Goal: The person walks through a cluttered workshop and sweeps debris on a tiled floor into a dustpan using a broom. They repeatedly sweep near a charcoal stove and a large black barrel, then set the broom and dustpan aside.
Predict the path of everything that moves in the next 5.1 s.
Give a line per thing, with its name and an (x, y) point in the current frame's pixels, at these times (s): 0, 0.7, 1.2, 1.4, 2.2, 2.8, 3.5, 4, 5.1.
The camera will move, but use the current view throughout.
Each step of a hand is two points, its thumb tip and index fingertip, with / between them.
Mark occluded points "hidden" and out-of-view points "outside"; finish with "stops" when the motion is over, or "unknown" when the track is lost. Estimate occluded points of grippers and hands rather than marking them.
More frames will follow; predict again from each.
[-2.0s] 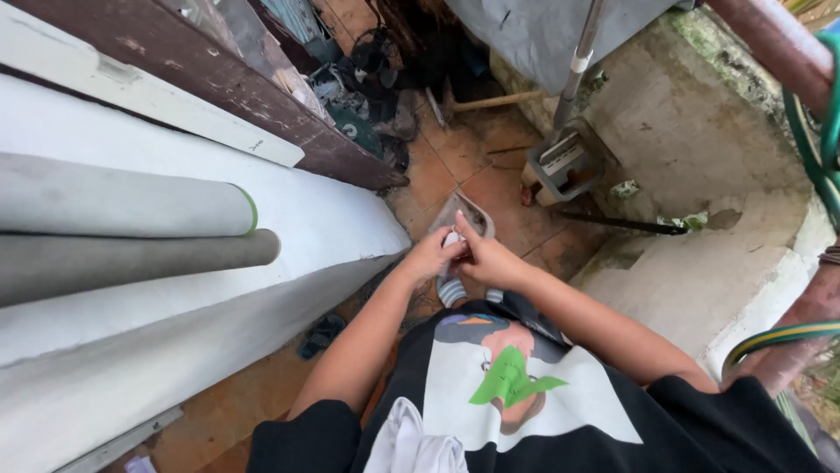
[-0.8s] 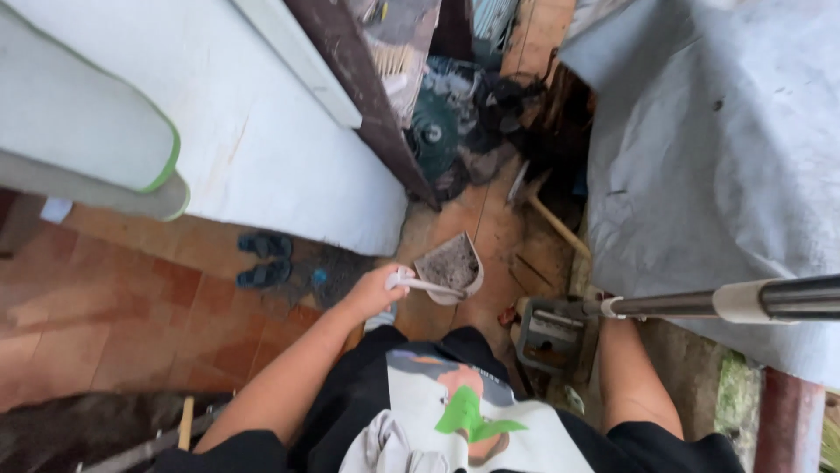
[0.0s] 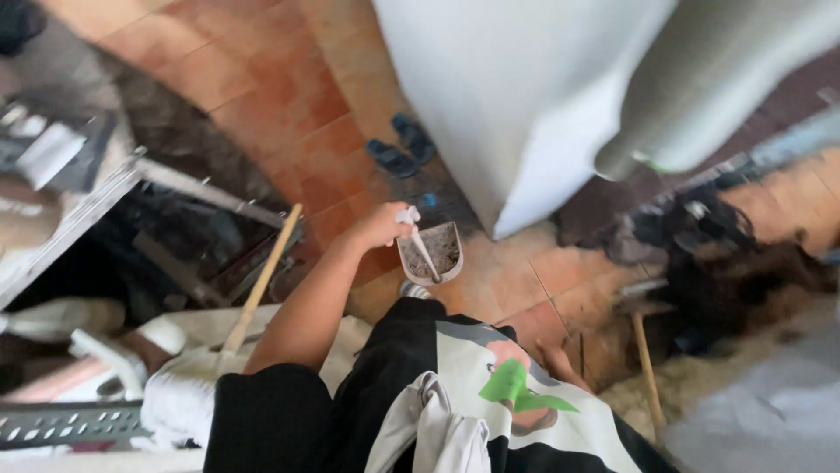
white long-handled dustpan: (432, 259) (275, 116) (173, 18) outside outside outside outside outside outside
left hand: (410, 232)/(414, 215) (295, 156)/(288, 141) (226, 77)/(209, 70) (196, 38)/(174, 28) outside outside outside outside outside
right hand: (534, 334)/(539, 341) (302, 168)/(312, 177) (209, 83)/(216, 87) (200, 50)/(204, 53) outside outside outside outside outside

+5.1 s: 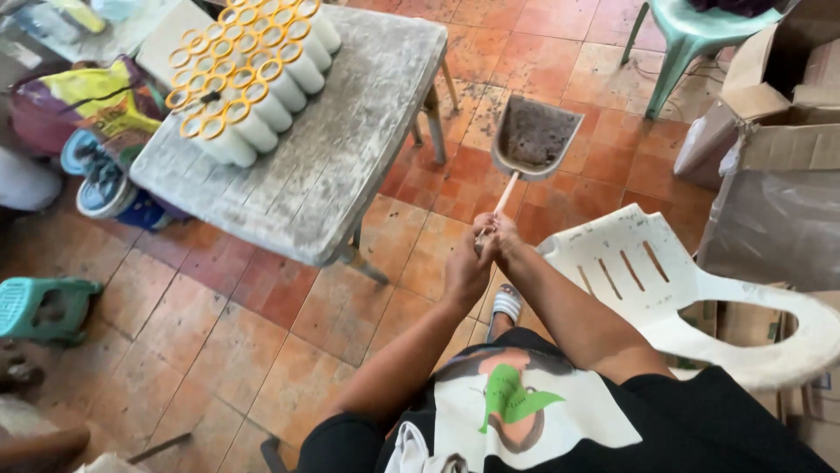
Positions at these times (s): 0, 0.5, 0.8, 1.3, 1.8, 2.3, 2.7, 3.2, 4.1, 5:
white long-handled dustpan: (530, 147) (565, 33) outside outside outside outside outside outside outside outside
left hand: (499, 235)/(490, 229) (522, 87)/(518, 87) (517, 10)/(511, 13) outside outside outside outside outside outside outside
right hand: (497, 207)/(493, 214) (518, 106)/(513, 113) (512, 56)/(509, 60) outside outside outside outside outside outside outside

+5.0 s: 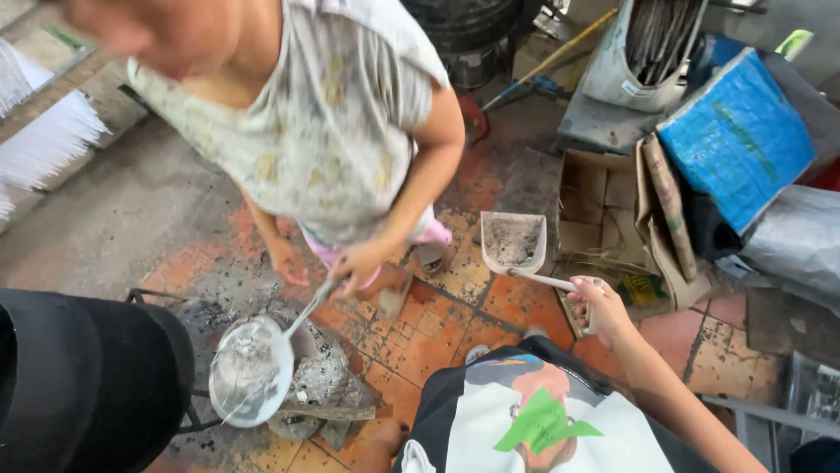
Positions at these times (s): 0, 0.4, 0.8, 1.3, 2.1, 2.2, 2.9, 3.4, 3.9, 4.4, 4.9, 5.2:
white long-handled dustpan: (513, 251) (515, 187) (435, 140) (368, 68) outside outside outside (314, 1) (334, 40) (323, 53) (303, 59) (274, 74)
wooden-handled broom with orange head: hidden (307, 89) (307, 89) (307, 89) (307, 89) (307, 89) outside outside (279, 7) (330, 76) (349, 92) (335, 89)
left hand: (413, 432)/(412, 438) (457, 369)/(456, 372) (480, 326)/(479, 328) (329, 180)/(333, 186) outside outside outside outside (283, 7)/(291, 9) (372, 63)/(350, 75) (388, 72)/(378, 94) (378, 61)/(370, 85)
right hand: (578, 281)/(576, 282) (563, 182)/(566, 186) (479, 117)/(484, 123) (419, 46)/(423, 55) outside outside outside outside outside/(345, 6) (321, 22)/(331, 29) (305, 25)/(313, 32) (272, 36)/(281, 41)

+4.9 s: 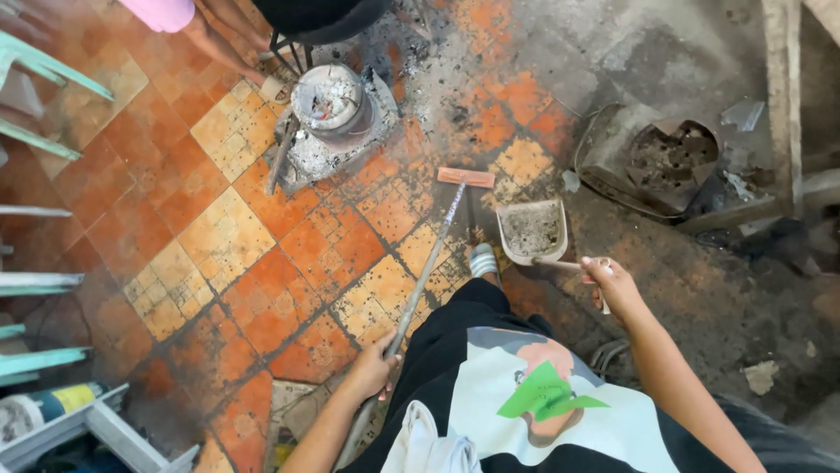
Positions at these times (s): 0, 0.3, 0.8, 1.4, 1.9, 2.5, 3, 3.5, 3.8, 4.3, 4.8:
white long-handled dustpan: (534, 239) (524, 191) (541, 122) (596, 79) (589, 76) (578, 88) (570, 81) (560, 60) (568, 69) (600, 68) (606, 59)
wooden-handled broom with orange head: (417, 292) (428, 275) (464, 244) (551, 192) (505, 115) (524, 154) (488, 115) (467, 69) (506, 121) (549, 105) (530, 142)
left hand: (397, 357)/(396, 327) (412, 352)/(407, 324) (472, 327)/(462, 301) (591, 226)/(564, 217) (530, 137)/(512, 136) (549, 185)/(531, 182) (508, 137)/(493, 136) (487, 89)/(474, 92) (531, 156)/(513, 154) (576, 135)/(557, 128) (560, 177)/(540, 173)
right hand: (585, 260)/(584, 267) (584, 204)/(584, 214) (608, 107)/(606, 119) (676, 54)/(678, 66) (678, 48)/(678, 63) (661, 70)/(659, 81) (647, 72)/(648, 78) (635, 69)/(635, 75) (645, 79)/(641, 81) (675, 79)/(671, 81) (684, 74)/(678, 75)

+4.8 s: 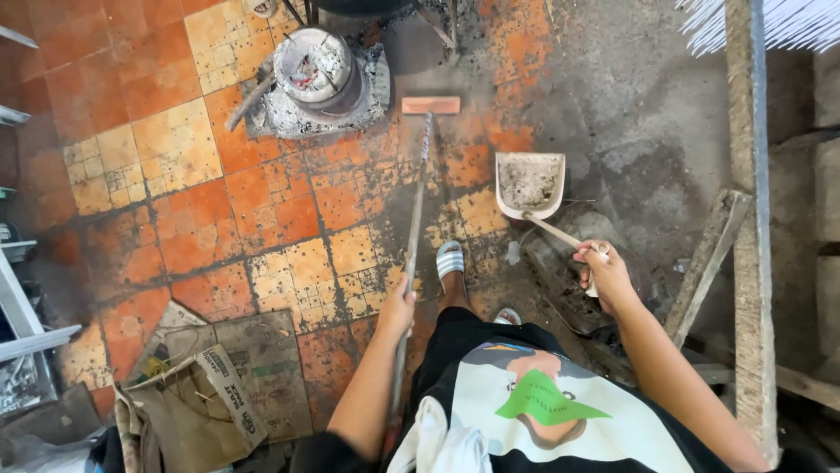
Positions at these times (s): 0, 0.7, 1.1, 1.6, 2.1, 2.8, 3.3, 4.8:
white long-handled dustpan: (530, 194) (523, 202) (540, 193) (549, 193) (548, 171) (606, 118) (579, 75) (542, 104)
wooden-handled broom with orange head: (413, 243) (445, 258) (489, 153) (472, 206) (476, 111) (579, 83) (465, 98) (332, 47)
left hand: (417, 293)/(411, 274) (440, 313)/(437, 289) (500, 177)/(491, 164) (465, 253)/(462, 233) (482, 144)/(477, 130) (554, 118)/(560, 101) (394, 181)/(394, 165) (315, 101)/(315, 93)
right hand: (582, 250)/(580, 247) (581, 255)/(580, 252) (588, 261)/(588, 259) (592, 255)/(592, 254) (590, 239)/(592, 239) (623, 181)/(626, 181) (613, 121)/(612, 119) (588, 107)/(587, 110)

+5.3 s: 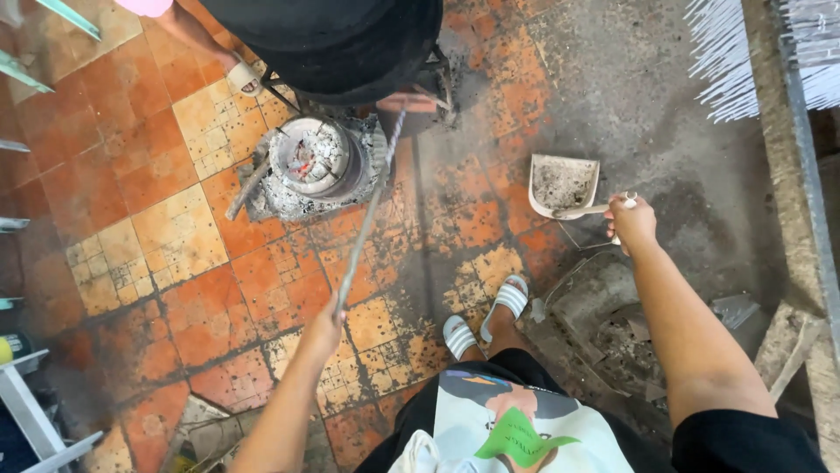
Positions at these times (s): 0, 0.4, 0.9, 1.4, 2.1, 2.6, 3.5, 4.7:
white long-handled dustpan: (563, 194) (560, 195) (563, 196) (563, 197) (573, 208) (608, 207) (598, 182) (621, 113)
wooden-handled broom with orange head: (364, 230) (384, 193) (383, 231) (380, 221) (419, 303) (452, 278) (473, 258) (533, 75)
left hand: (347, 320)/(340, 296) (382, 250)/(377, 227) (369, 319)/(367, 293) (367, 309)/(358, 285) (390, 413)/(388, 380) (441, 348)/(435, 321) (467, 307)/(457, 286) (552, 76)/(522, 75)
right hand: (611, 201)/(611, 202) (610, 198)/(608, 199) (609, 196)/(610, 198) (610, 195)/(609, 195) (614, 223)/(614, 224) (659, 262)/(659, 259) (632, 229)/(630, 224) (670, 184)/(665, 173)

